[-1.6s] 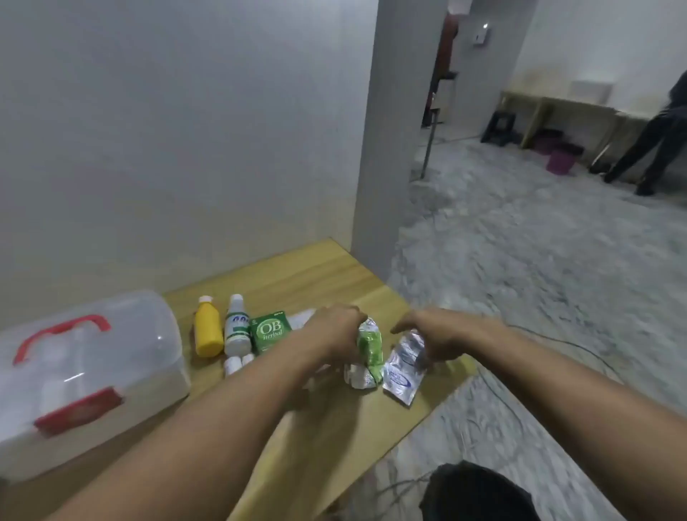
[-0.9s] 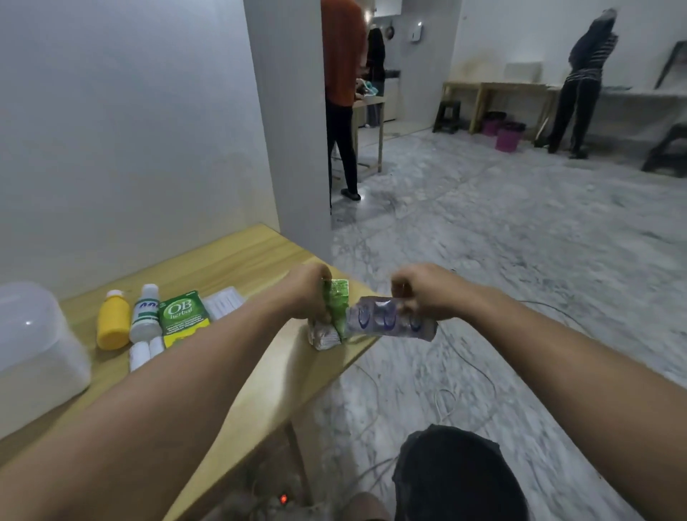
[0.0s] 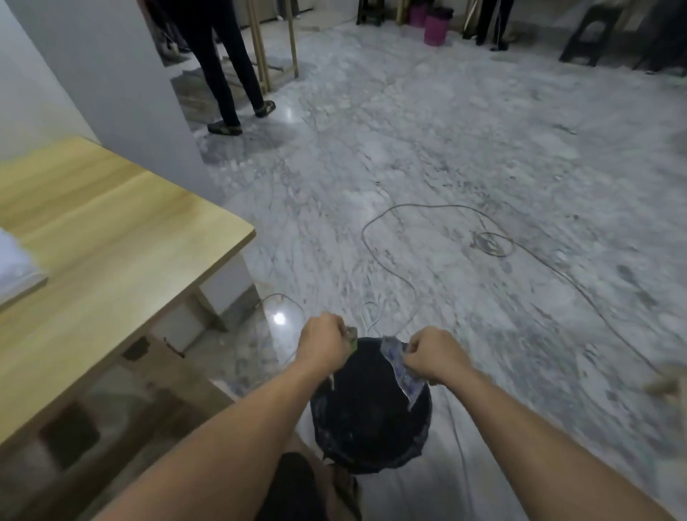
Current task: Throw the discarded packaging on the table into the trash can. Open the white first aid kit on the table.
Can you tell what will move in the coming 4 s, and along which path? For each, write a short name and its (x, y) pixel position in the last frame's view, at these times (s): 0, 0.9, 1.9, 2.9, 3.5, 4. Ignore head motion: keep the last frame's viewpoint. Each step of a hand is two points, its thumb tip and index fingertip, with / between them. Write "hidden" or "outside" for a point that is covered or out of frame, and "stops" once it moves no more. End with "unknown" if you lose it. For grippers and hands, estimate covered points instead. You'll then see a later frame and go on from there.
silver and blue foil strip: (404, 371) (364, 422) hidden hidden hidden hidden
left hand: (341, 340)/(345, 343) (348, 301)/(320, 274) outside outside outside outside
right hand: (419, 357)/(416, 366) (360, 306)/(372, 295) outside outside outside outside

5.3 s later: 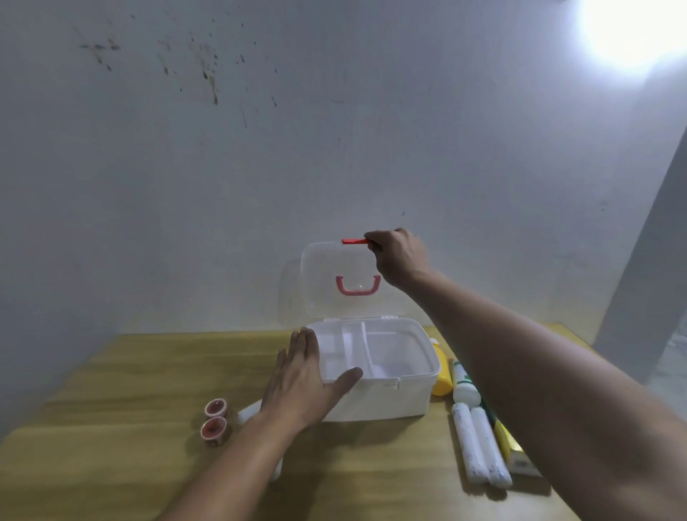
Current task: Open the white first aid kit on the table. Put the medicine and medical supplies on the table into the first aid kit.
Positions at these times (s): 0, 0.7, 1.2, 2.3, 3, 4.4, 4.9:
green and yellow medicine box: (515, 449) (515, 449) (532, 439) (399, 354) (388, 360) (386, 372) (386, 372)
flat white gauze packet: (571, 437) (571, 437) (571, 437) hidden hidden (436, 324) (393, 352)
left hand: (357, 369)/(309, 323) (357, 352)/(315, 316) (366, 358)/(314, 320) (345, 345)/(320, 321) (347, 341)/(330, 315) stops
right hand: (374, 240)/(371, 240) (442, 318)/(436, 314) (493, 416)/(518, 405) (393, 363)/(380, 331) (397, 367)/(392, 342) (460, 346)/(442, 308) (403, 368)/(389, 334)

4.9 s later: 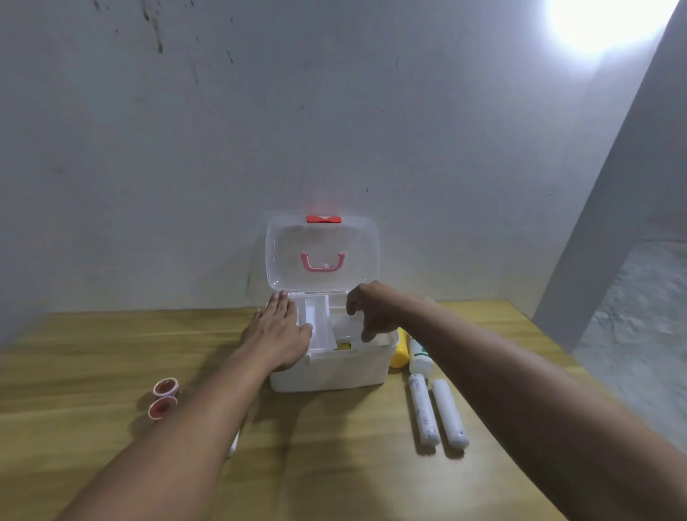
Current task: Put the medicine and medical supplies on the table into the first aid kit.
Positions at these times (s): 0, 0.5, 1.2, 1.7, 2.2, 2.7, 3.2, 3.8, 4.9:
white bottle with green label: (421, 358) (421, 358) (426, 346) (372, 287) (360, 322) (367, 321) stops
yellow bottle with white cap: (400, 351) (400, 351) (400, 351) (400, 351) (400, 351) (400, 351) (405, 335) (359, 318) (353, 335)
right hand: (362, 341)/(349, 310) (343, 343)/(345, 306) (415, 335)/(429, 336) (362, 289)/(363, 254) (353, 325)/(355, 288) (377, 293)/(367, 280) (391, 331)/(408, 334) (352, 319)/(353, 277) (412, 408)/(436, 397)

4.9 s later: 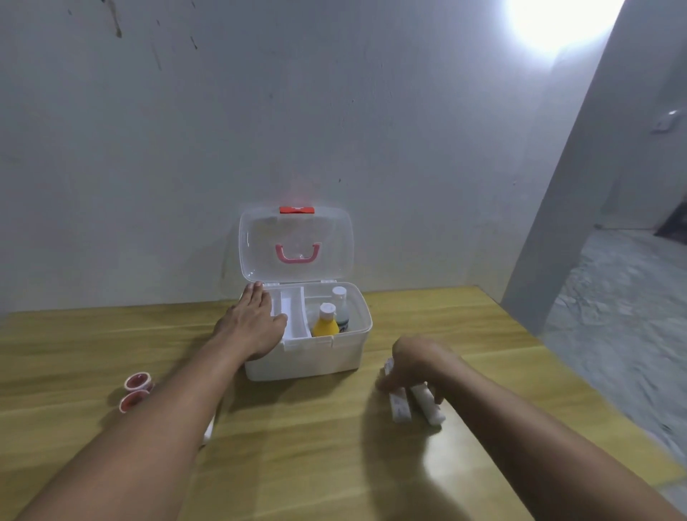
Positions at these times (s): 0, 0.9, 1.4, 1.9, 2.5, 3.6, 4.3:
pair of long white bandage rolls: (413, 399) (355, 291) (354, 318) (345, 323) stops
long and short white bandage rolls: (209, 430) (209, 430) (209, 430) (209, 430) (209, 430) (224, 292) (283, 294)
left hand: (281, 310)/(264, 284) (281, 310)/(263, 285) (281, 310)/(263, 285) (281, 305)/(263, 280) (199, 333)/(194, 314) (233, 301)/(230, 310) (271, 297)/(258, 294)
right hand: (384, 390)/(407, 378) (343, 289)/(358, 264) (347, 315)/(349, 309) (368, 303)/(357, 295) (348, 291)/(340, 303) (346, 291)/(340, 296) (348, 295)/(348, 288)

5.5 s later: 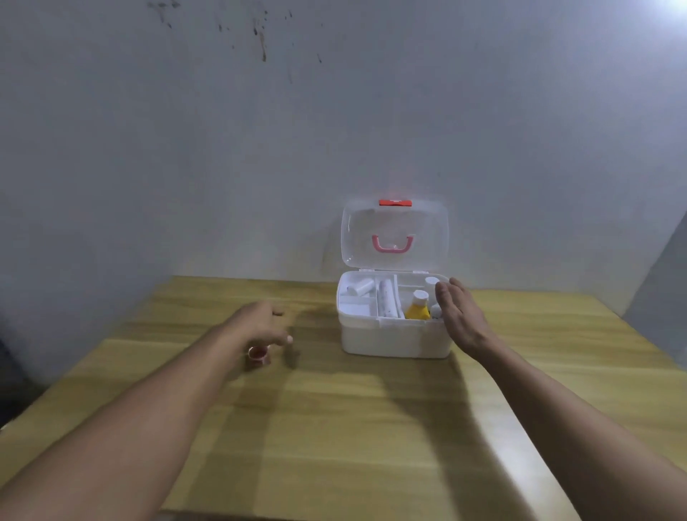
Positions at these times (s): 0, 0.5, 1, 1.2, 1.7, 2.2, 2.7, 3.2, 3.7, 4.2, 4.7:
pair of red and white tape rolls: (258, 352) (287, 323) (365, 291) (368, 297) (372, 301) (374, 304) (364, 306) (370, 306) (360, 305) stops
left hand: (292, 342)/(280, 312) (293, 335)/(294, 310) (354, 299)/(372, 297) (354, 297)/(380, 291) (369, 303)/(376, 294) (378, 302)/(383, 298) (352, 300)/(360, 280) (371, 305)/(379, 295) (371, 279)/(360, 262) (363, 222)/(349, 227) (347, 201)/(357, 215)
right hand: (440, 285)/(433, 284) (440, 285)/(436, 283) (439, 286)/(433, 287) (438, 287)/(435, 286) (438, 287)/(431, 287) (438, 288)/(430, 288) (437, 287)/(429, 291) (437, 287)/(427, 293) (437, 287)/(428, 290) (440, 286)/(441, 279) (444, 277)/(453, 271)

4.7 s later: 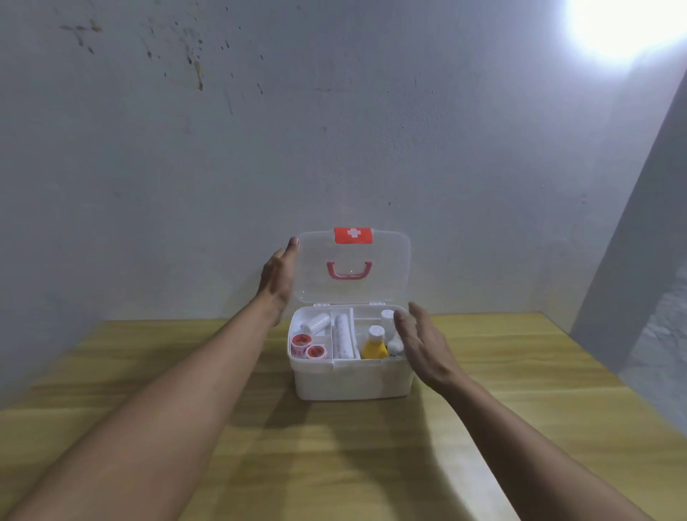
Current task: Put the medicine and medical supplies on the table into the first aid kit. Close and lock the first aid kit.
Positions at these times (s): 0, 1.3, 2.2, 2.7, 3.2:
white first aid kit with red latch: (352, 349) (355, 351) (352, 339) (350, 318) (352, 315)
left hand: (294, 236)/(308, 248) (350, 350)/(326, 300) (344, 358)/(324, 293) (342, 335)/(324, 278) (344, 334)/(321, 271)
right hand: (398, 312)/(408, 301) (396, 351)/(392, 304) (383, 351)/(392, 303) (377, 328)/(386, 286) (377, 330)/(390, 279)

